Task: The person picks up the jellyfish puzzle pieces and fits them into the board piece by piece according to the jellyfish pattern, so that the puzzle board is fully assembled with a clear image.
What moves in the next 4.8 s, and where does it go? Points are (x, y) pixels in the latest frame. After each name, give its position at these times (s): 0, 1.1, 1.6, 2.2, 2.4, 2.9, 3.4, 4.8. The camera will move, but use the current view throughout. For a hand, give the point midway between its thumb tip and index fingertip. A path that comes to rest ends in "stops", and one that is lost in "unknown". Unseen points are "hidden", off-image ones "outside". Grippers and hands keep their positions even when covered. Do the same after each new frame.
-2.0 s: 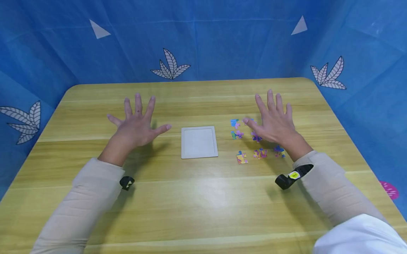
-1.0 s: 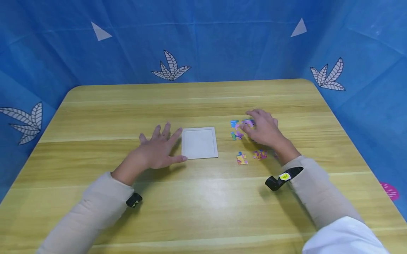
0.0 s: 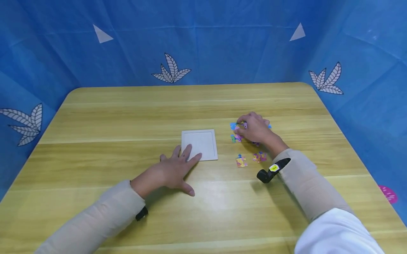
blue and pink corner puzzle piece: (235, 126) (233, 124) (226, 125) (210, 131) (204, 133) (194, 136) (189, 137) (189, 136)
right hand: (237, 127) (235, 122) (227, 123) (211, 127) (206, 130) (195, 133) (192, 133) (213, 127)

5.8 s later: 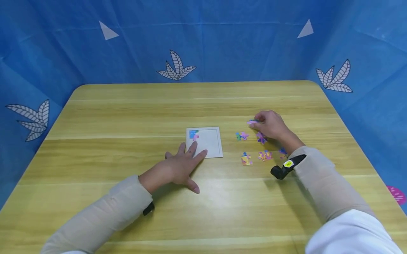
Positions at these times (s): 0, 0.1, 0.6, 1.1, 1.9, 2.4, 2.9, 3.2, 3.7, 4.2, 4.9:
pink puzzle piece with jellyfish eyes: (254, 123) (254, 123) (253, 121) (243, 122) (216, 129) (205, 132) stops
right hand: (254, 122) (253, 122) (254, 121) (245, 119) (218, 126) (209, 128) stops

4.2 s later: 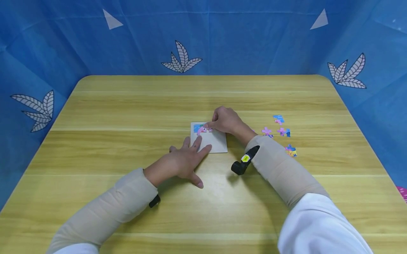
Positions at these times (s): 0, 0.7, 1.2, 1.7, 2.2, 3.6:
right hand: (211, 126) (212, 126) (212, 126) (212, 126) (216, 122) (278, 117)

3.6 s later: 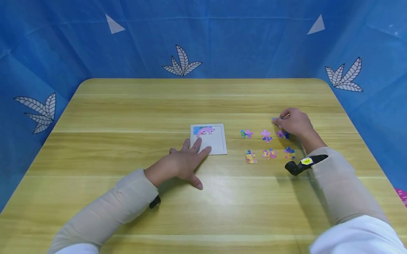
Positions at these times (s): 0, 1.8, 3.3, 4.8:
blue corner puzzle piece with pink tab: (277, 121) (270, 116) (219, 129) (218, 130)
right hand: (276, 120) (264, 114) (219, 125) (218, 124)

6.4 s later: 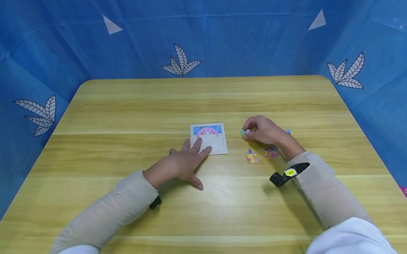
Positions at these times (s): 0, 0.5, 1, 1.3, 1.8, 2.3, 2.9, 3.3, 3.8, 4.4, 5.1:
green and pink edge puzzle piece: (245, 133) (247, 133) (247, 131) (241, 130) (219, 134) (205, 137) (199, 140) stops
right hand: (244, 134) (245, 133) (245, 133) (237, 131) (219, 131) (207, 135) (202, 137) (203, 135) stops

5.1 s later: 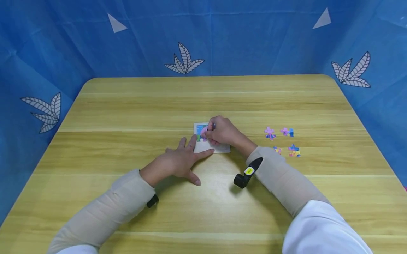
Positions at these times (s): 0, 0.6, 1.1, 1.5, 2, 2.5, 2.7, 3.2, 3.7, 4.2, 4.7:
pink and purple center puzzle piece: (270, 133) (270, 133) (270, 133) (270, 132) (268, 133) (267, 132) (267, 132) (264, 128) (250, 128) (235, 132) (225, 136)
right hand: (208, 135) (226, 128) (253, 125) (269, 126) (267, 133) (265, 131) (265, 132) (264, 127) (250, 125) (235, 129) (225, 131)

